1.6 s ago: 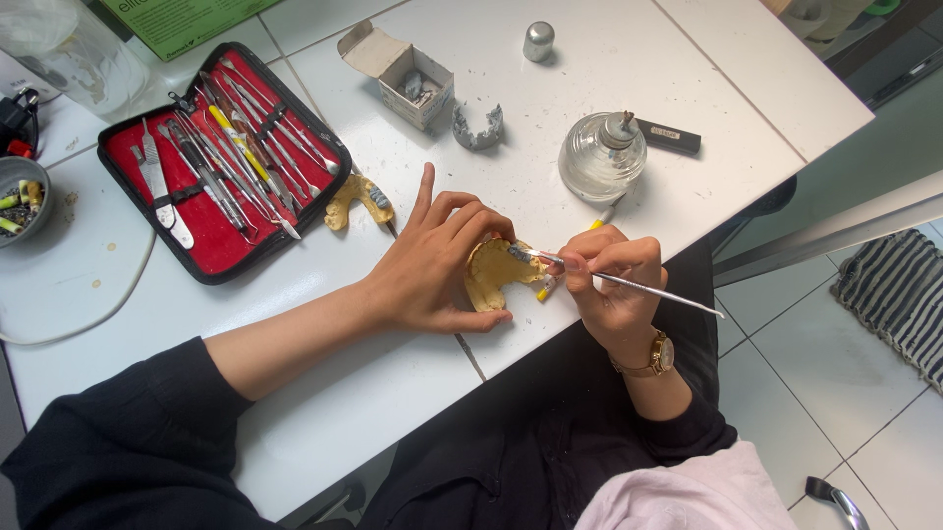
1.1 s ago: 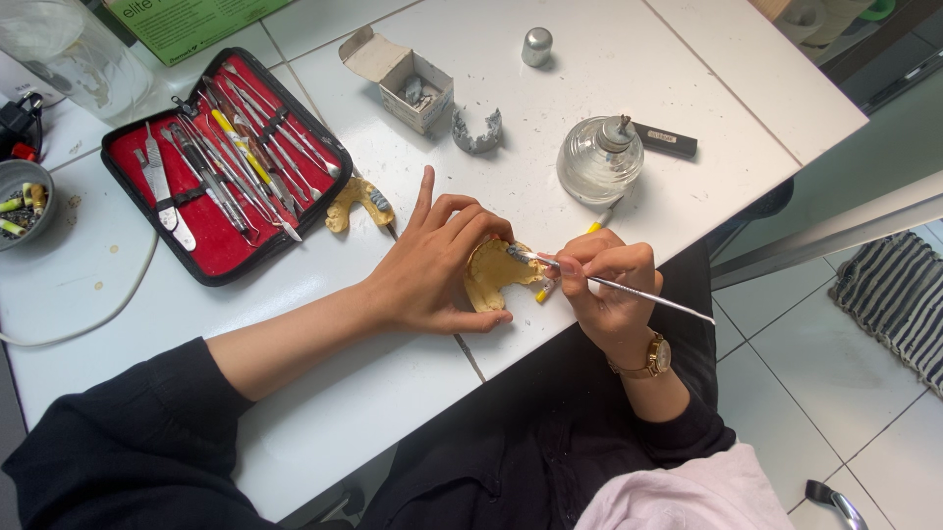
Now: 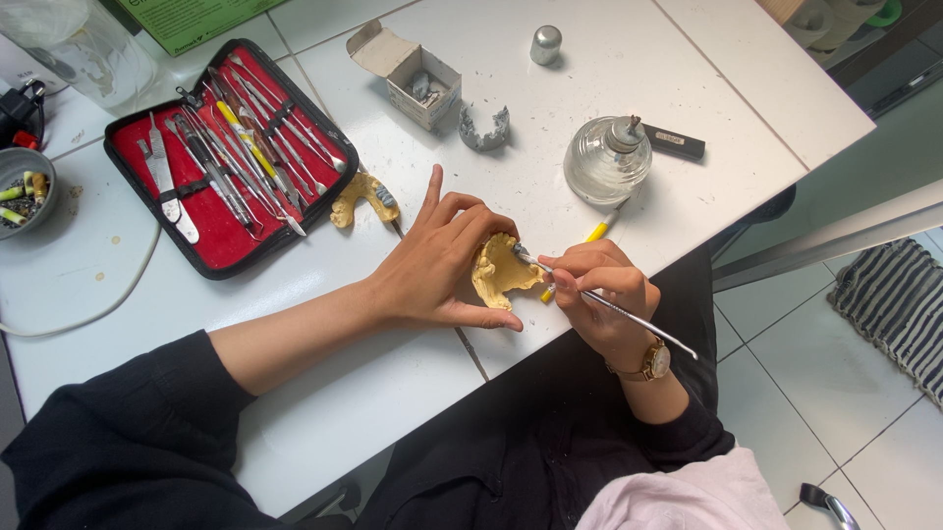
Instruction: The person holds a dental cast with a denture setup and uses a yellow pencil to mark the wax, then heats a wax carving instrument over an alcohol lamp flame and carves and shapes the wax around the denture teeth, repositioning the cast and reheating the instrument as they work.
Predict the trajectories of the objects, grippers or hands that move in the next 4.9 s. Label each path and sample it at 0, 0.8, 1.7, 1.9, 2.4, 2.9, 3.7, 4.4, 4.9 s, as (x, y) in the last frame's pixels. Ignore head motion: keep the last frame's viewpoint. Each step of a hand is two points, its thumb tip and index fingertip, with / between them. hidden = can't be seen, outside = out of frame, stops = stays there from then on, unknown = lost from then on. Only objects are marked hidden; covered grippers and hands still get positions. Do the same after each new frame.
metal wax carving instrument: (607, 303) (604, 310) (609, 305) (612, 304) (618, 295) (669, 246) (706, 176) stops
left hand: (516, 336)/(508, 233) (513, 341)/(507, 235) (513, 340)/(507, 239) (513, 339)/(507, 238) (514, 331)/(510, 235) (512, 331)/(515, 240) (508, 327)/(521, 244) (505, 339)/(516, 253) (502, 346)/(517, 251)
right hand: (552, 277)/(582, 274) (549, 272)/(584, 276) (553, 276)/(585, 276) (555, 273)/(589, 273) (564, 267)/(595, 269) (637, 230)/(657, 229) (723, 168)/(714, 166) (702, 166)/(710, 166) (707, 165)/(707, 170)

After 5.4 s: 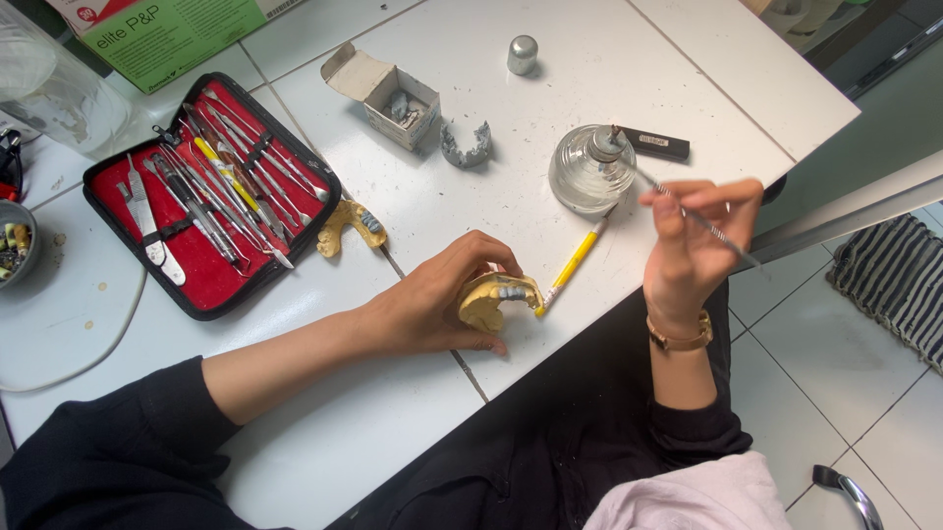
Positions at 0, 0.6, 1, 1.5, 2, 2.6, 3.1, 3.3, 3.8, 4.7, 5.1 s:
metal wax carving instrument: (690, 212) (580, 364) (577, 367) stops
left hand: (501, 355)/(516, 270) (487, 323)/(508, 278) (482, 316)/(507, 277) (483, 316)/(508, 276) (483, 317)/(508, 276) (480, 314)/(506, 276) stops
right hand: (664, 200)/(696, 200) (541, 332)/(572, 333) (537, 336)/(564, 339) (529, 338)/(558, 341) (533, 337)/(559, 344) (532, 339)/(557, 343) (528, 337)/(557, 340) stops

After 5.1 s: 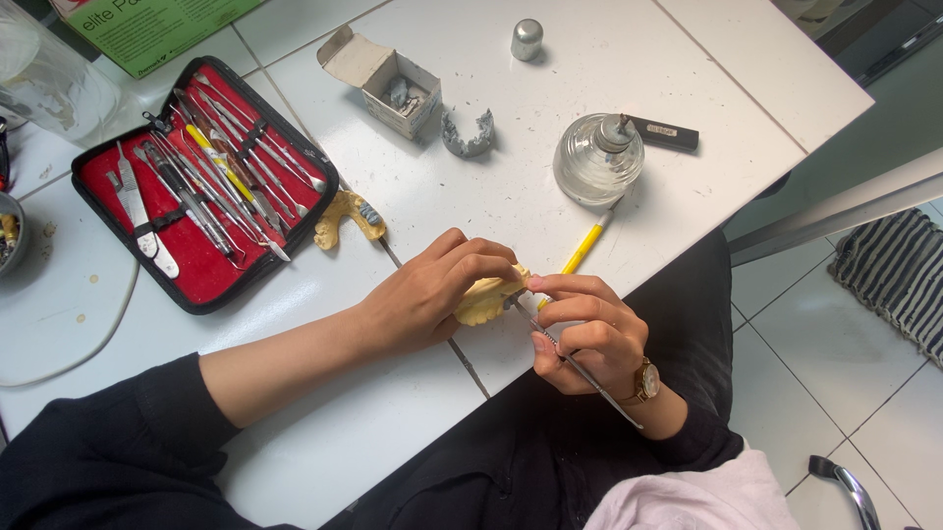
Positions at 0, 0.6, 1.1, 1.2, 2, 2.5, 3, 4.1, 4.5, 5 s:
left hand: (476, 308)/(509, 271) (486, 314)/(508, 271) (487, 315)/(507, 270) (485, 315)/(506, 271) (486, 315)/(506, 270) (487, 314)/(504, 266) (498, 312)/(506, 265) (487, 312)/(510, 281) stops

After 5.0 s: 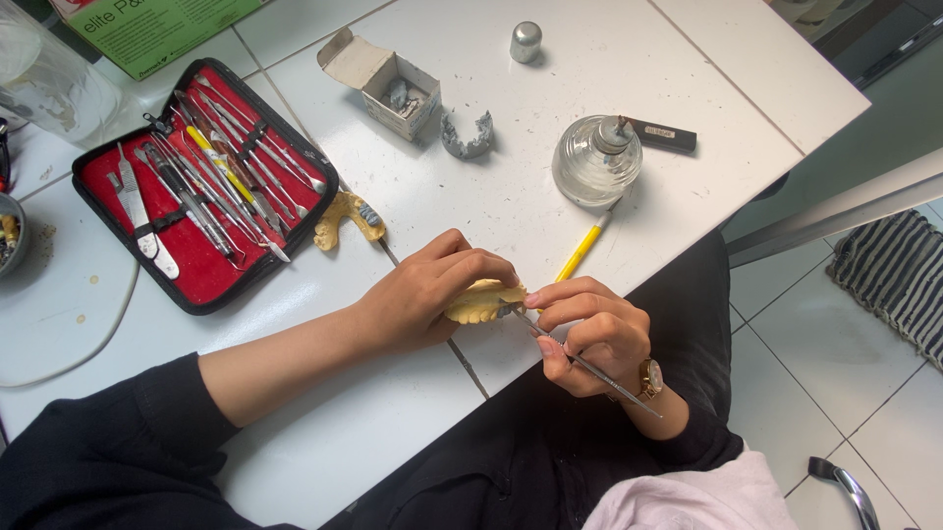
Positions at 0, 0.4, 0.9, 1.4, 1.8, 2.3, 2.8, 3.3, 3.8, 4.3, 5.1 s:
left hand: (486, 313)/(509, 281) (485, 317)/(507, 279) (484, 316)/(508, 280) (489, 318)/(505, 282) (491, 321)/(506, 281) (490, 319)/(509, 281) (485, 316)/(507, 277) (488, 316)/(509, 277) (487, 316)/(507, 277) (486, 316)/(506, 277) (492, 305)/(498, 259)

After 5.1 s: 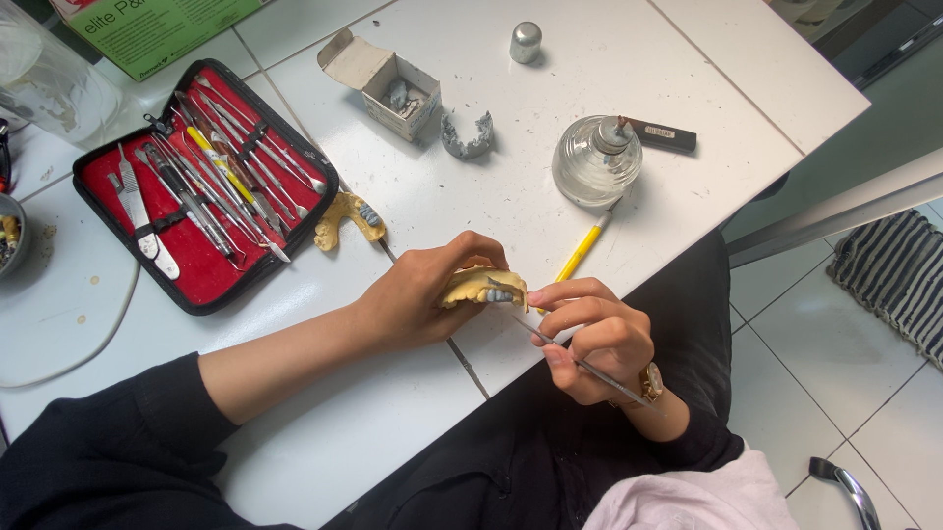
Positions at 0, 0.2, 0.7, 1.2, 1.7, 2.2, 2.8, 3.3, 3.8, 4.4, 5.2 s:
left hand: (492, 305)/(498, 259) (491, 307)/(494, 259) (484, 316)/(487, 260) (495, 326)/(493, 265) (493, 332)/(510, 270) (492, 333)/(518, 271) stops
right hand: (546, 337)/(573, 340) (520, 355)/(555, 353) (525, 340)/(558, 344) stops

